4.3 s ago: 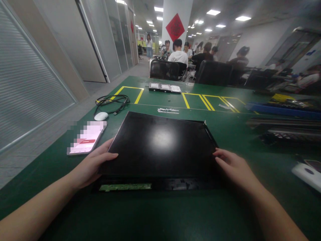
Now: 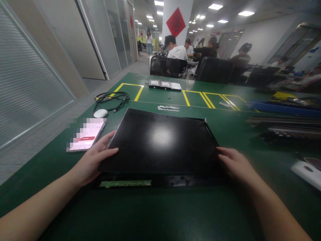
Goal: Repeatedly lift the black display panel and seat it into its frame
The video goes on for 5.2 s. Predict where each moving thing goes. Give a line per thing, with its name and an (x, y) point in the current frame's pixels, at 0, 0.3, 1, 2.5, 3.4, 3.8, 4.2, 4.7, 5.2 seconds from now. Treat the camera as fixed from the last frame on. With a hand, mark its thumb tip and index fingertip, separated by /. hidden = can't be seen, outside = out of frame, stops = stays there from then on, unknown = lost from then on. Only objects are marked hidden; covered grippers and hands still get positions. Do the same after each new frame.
black display panel: (162, 139) (162, 140) (161, 139) (167, 138) (170, 136) stops
left hand: (122, 146)/(121, 130) (123, 149)/(120, 132) (120, 146)/(120, 130) (122, 153)/(119, 133) (122, 155)/(120, 134) (123, 153)/(119, 133) stops

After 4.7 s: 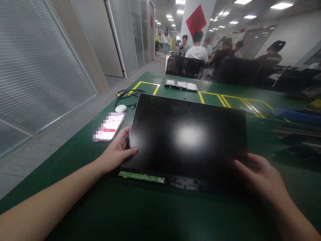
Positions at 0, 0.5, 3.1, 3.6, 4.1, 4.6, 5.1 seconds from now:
black display panel: (187, 137) (187, 137) (180, 141) (180, 143) (176, 144) stops
left hand: (140, 148)/(138, 129) (140, 147)/(138, 128) (139, 147)/(139, 130) (139, 145)/(138, 128) (135, 144)/(136, 129) (136, 144)/(137, 129) (138, 143)/(138, 128)
right hand: (235, 161)/(239, 160) (235, 161)/(238, 159) (233, 161)/(234, 157) (233, 162)/(231, 157) (230, 162)/(228, 156) (231, 162)/(230, 157) (230, 162)/(231, 158)

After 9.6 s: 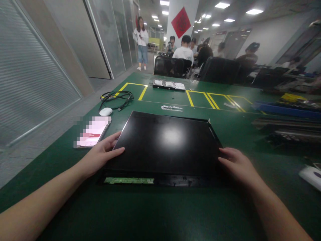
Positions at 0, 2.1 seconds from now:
left hand: (127, 146)/(126, 131) (127, 157)/(130, 142)

